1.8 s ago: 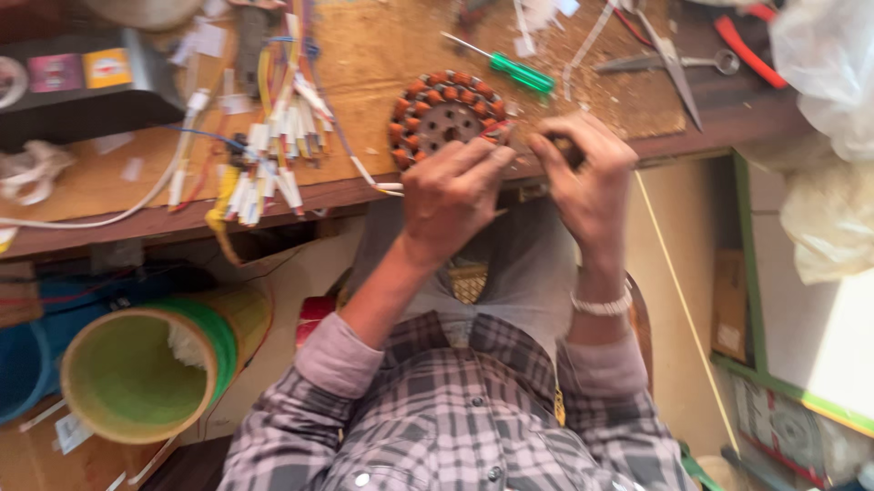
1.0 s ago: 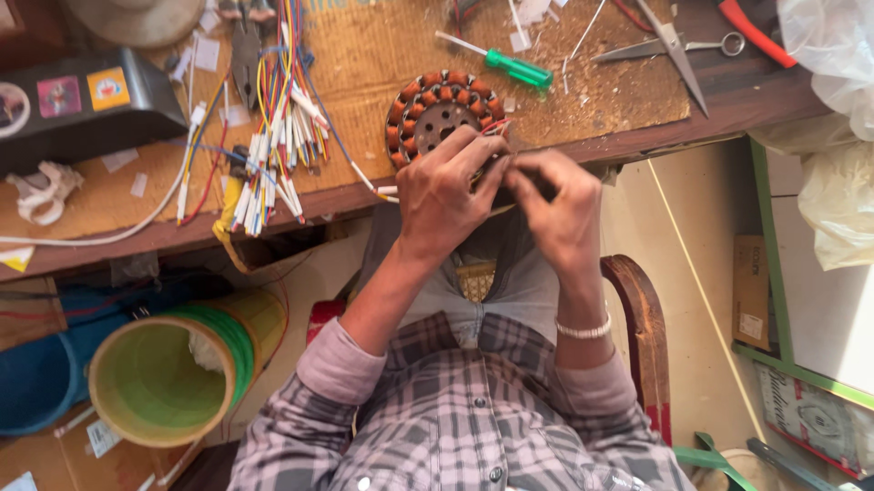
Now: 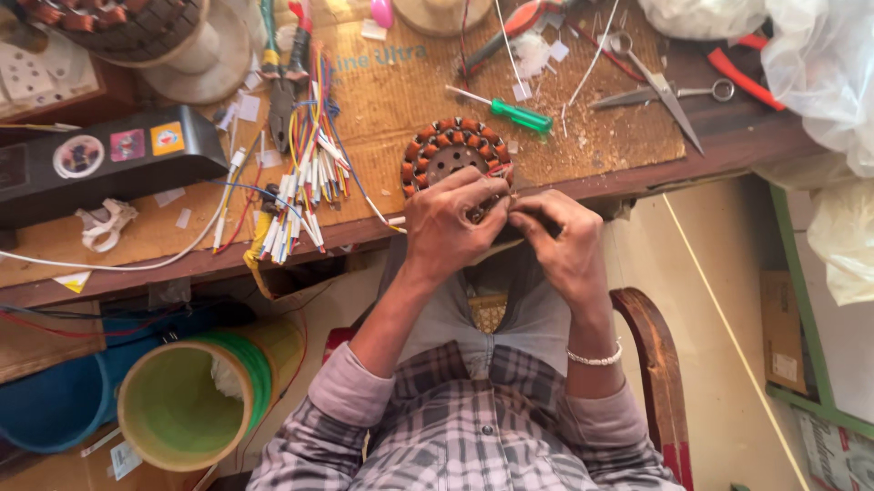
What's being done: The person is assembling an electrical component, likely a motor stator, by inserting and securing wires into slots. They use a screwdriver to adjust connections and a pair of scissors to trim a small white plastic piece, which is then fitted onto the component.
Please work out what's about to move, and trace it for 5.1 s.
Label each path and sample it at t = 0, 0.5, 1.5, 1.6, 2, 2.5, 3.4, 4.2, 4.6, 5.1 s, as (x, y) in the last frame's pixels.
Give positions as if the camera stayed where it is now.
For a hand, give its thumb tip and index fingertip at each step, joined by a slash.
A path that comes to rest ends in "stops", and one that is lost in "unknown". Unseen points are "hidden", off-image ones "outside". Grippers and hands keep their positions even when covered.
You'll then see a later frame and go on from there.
right hand: (513, 218)/(516, 205) (522, 186)/(523, 177) (523, 175)/(528, 167) (516, 191)/(521, 178) (513, 187)/(521, 178) (514, 216)/(518, 202) (572, 201)/(566, 193) (521, 199)/(520, 191) (558, 177)/(539, 171) (531, 215)/(531, 189)

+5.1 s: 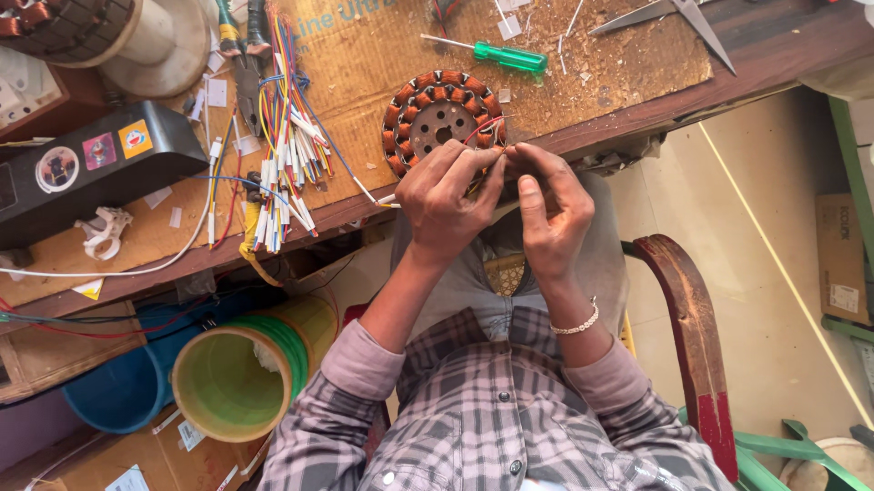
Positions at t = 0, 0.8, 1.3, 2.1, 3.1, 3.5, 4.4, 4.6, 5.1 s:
left hand: (501, 160)/(492, 157) (498, 159)/(492, 155) (497, 155)/(491, 148) (500, 162)/(493, 151) (493, 167)/(498, 145) (501, 165)/(496, 150) (505, 167)/(503, 154) (505, 175)/(505, 160) (504, 181)/(503, 166)
right hand: (525, 178)/(523, 148) (527, 182)/(522, 143) (533, 175)/(522, 144) (538, 160)/(538, 161) (515, 157)/(511, 156) (511, 174)/(528, 152) (513, 175)/(524, 159) (517, 172)/(522, 166) (537, 178)/(520, 178)

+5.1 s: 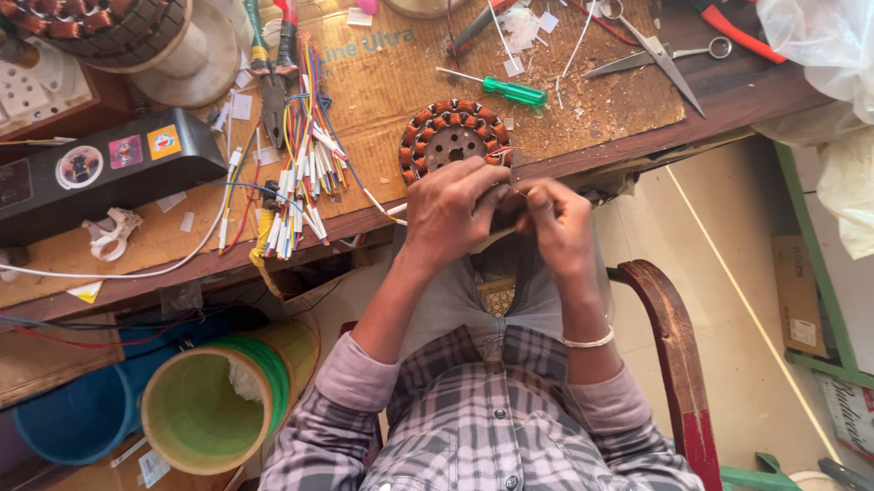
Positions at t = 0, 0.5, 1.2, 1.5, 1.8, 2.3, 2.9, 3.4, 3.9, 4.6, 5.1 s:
round motor stator with copper coils: (455, 151) (455, 151) (455, 151) (455, 151) (455, 151) (455, 151) (455, 151) (450, 152) (446, 151) (462, 159) (435, 143)
left hand: (505, 190)/(505, 177) (501, 186)/(499, 174) (500, 183)/(499, 174) (498, 184)/(496, 176) (501, 187)/(498, 181) (501, 187)/(499, 176) (499, 184)/(492, 115) (468, 142)/(457, 72) (446, 150)/(450, 107) (459, 235)/(457, 97) (471, 200)/(420, 84)
right hand: (532, 190)/(515, 192) (514, 187)/(524, 182) (513, 195)/(524, 176) (513, 183)/(520, 177) (519, 178)/(516, 195) (510, 180)/(515, 173) (545, 192)/(529, 214) (631, 226)/(588, 232) (593, 241)/(569, 256) (535, 249)/(540, 242) (516, 260)/(518, 252)

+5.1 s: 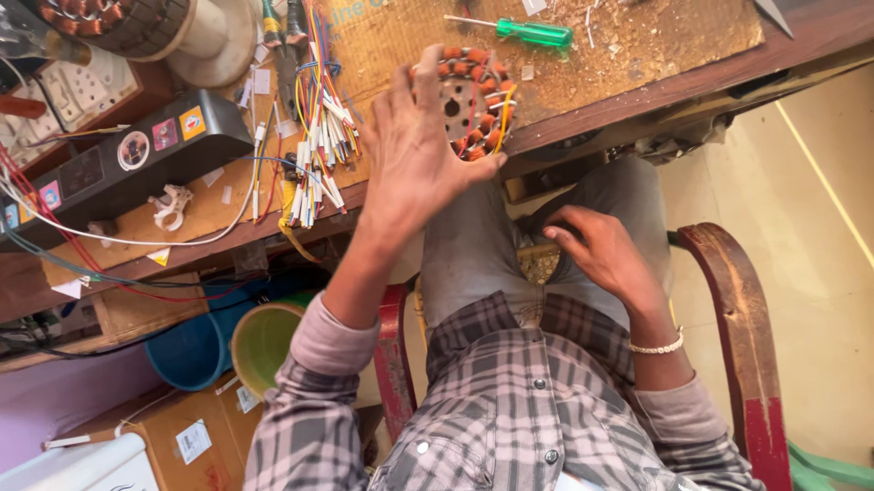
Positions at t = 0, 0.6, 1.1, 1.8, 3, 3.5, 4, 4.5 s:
round motor stator with copper coils: (452, 105) (448, 127) stops
blue lead wire with white sleeve: (365, 142) (365, 142) (448, 197) (413, 217) (467, 177) (472, 183) (448, 189) (368, 185)
left hand: (495, 166)/(433, 41) (464, 207)/(444, 183) (413, 193)/(428, 187) (378, 206)/(395, 201) (474, 187)/(468, 176) (490, 196)/(482, 181) (464, 205)/(455, 191) (376, 187)/(374, 183)
right hand: (548, 232)/(553, 223) (544, 212)/(542, 214) (483, 217)/(486, 201) (470, 241)/(482, 249) (733, 119)/(698, 131) (499, 178)/(509, 179) (486, 201)/(498, 166) (542, 142)/(549, 141)

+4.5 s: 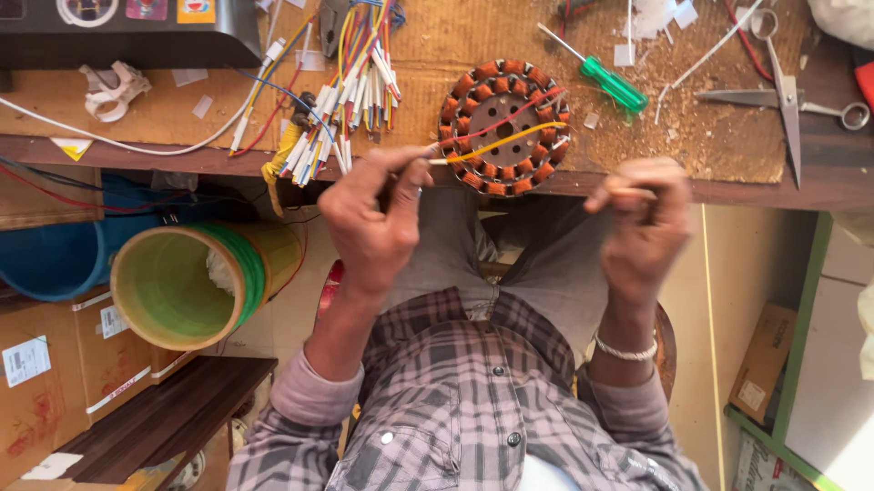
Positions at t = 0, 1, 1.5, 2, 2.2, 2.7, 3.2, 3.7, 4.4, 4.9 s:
round motor stator with copper coils: (504, 128) (505, 116) (503, 118) (499, 114) (498, 117) (503, 117) (503, 117) (522, 125) (508, 133) (508, 133)
blue lead wire with white sleeve: (426, 164) hidden hidden hidden hidden hidden hidden hidden (528, 170) (444, 169)
left hand: (424, 164)/(425, 160) (580, 146)/(599, 128) (598, 150)/(607, 135) (590, 152)/(604, 134) (587, 151)/(601, 137) (592, 146)/(608, 127) (593, 147)/(600, 134) (538, 113)/(534, 102) (521, 168)/(532, 158) (434, 177)/(439, 160)
right hand: (614, 180)/(617, 180) (626, 162)/(632, 155) (637, 150)/(636, 147) (667, 163)/(679, 148) (627, 154)/(636, 137) (601, 130)/(613, 119) (628, 120)/(642, 111) (677, 145)/(700, 134) (787, 156)/(766, 170) (581, 124)/(594, 114)

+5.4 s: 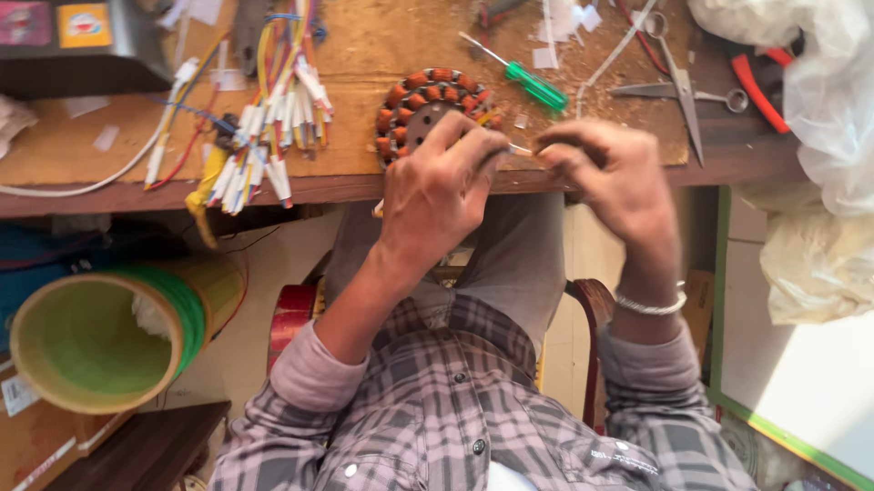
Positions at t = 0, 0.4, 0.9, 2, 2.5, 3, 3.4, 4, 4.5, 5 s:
left hand: (502, 161)/(500, 147) (520, 161)/(531, 145) (533, 151)/(531, 142) (533, 158)/(524, 152) (522, 159)/(516, 151) (524, 164)/(517, 160) (524, 167)/(515, 155) (522, 161)/(523, 140) (532, 166)/(529, 153) (523, 155)/(520, 140)
right hand: (551, 154)/(547, 143) (557, 170)/(556, 163) (564, 146)/(568, 146) (539, 124)/(544, 121) (545, 148)/(554, 136) (542, 144)/(552, 139) (535, 172)/(545, 162) (549, 166)/(560, 160) (533, 186)/(542, 175) (528, 148)/(532, 140)

